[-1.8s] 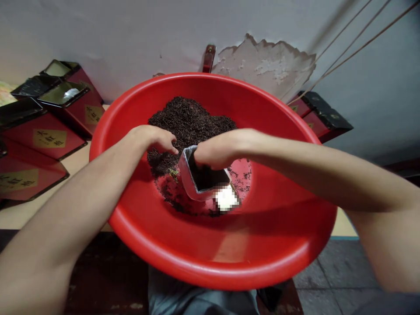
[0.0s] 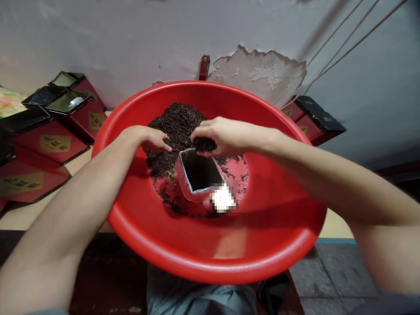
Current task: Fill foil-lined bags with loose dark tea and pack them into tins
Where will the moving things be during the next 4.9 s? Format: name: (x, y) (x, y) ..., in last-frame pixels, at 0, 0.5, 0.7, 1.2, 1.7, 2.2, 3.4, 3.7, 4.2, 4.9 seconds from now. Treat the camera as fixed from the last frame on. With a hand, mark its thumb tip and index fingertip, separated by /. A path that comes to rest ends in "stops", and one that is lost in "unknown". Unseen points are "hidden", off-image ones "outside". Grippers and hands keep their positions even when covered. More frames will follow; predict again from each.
handful of dark tea leaves: (204, 144) (192, 165) hidden hidden hidden hidden hidden hidden hidden hidden
handful of dark tea leaves: hidden hidden hidden hidden hidden hidden hidden hidden (221, 143) (219, 114)
right hand: (199, 151)/(192, 142) (197, 164)/(191, 161) (191, 160)/(188, 159) (175, 156)/(185, 159) (214, 153)/(199, 140) (208, 144)/(203, 146) (206, 157)/(192, 168) (214, 147)/(217, 131) (211, 152)/(216, 140) (211, 115)/(215, 110)

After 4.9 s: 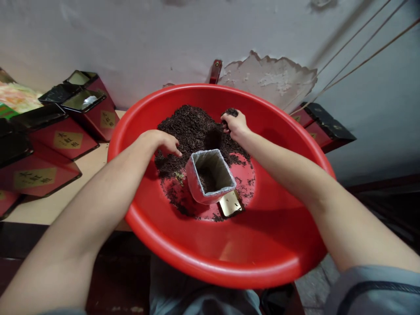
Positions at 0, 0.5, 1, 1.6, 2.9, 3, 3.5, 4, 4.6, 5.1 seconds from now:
handful of dark tea leaves: (230, 117) (231, 131) (219, 158) hidden hidden hidden hidden hidden hidden hidden
right hand: (221, 117)/(226, 113) (214, 143)/(220, 130) (221, 166)/(210, 154) (210, 166)/(196, 165) (242, 142)/(246, 146) (232, 152)/(242, 149) (218, 153)/(220, 142) (224, 143)/(222, 135) (213, 132)/(218, 129) (210, 146)/(216, 141)

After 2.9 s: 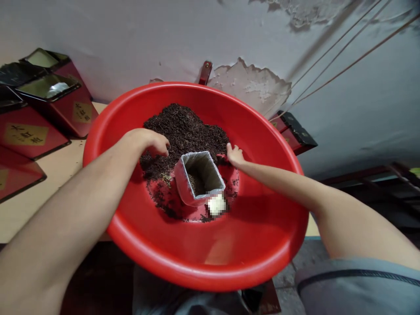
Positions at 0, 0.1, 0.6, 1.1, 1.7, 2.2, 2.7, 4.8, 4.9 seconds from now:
handful of dark tea leaves: hidden hidden hidden (215, 140) (218, 141) (215, 147) (210, 165) hidden hidden
right hand: (228, 145)/(231, 149) (218, 155)/(228, 152) (205, 155)/(207, 145) (211, 145)/(209, 137) (205, 136)/(209, 132) (202, 149)/(207, 144) (196, 169)/(201, 163) (211, 122)/(213, 123) (211, 119)/(214, 120)

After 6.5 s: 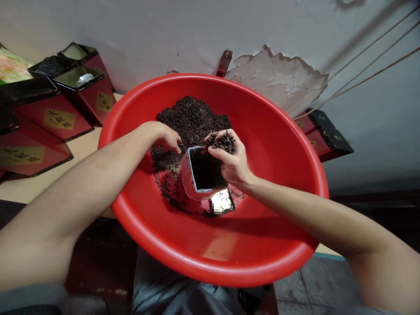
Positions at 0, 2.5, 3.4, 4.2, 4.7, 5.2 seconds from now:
handful of dark tea leaves: hidden (220, 121) (223, 132) (225, 135) (211, 149) hidden
right hand: (207, 148)/(217, 142) (216, 116)/(219, 114) (211, 135)/(217, 125) (210, 147)/(213, 133) (199, 162)/(203, 154) (203, 172)/(194, 173)

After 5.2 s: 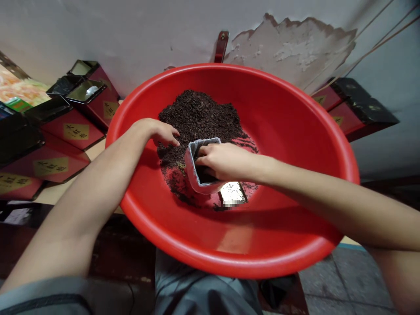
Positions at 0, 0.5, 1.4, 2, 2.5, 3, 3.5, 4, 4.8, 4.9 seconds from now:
handful of dark tea leaves: hidden hidden hidden hidden (215, 122) (220, 113) (224, 120) (223, 126) (210, 151) (210, 158)
right hand: (206, 165)/(199, 167) (203, 162)/(197, 166) (244, 133)/(247, 141) unknown

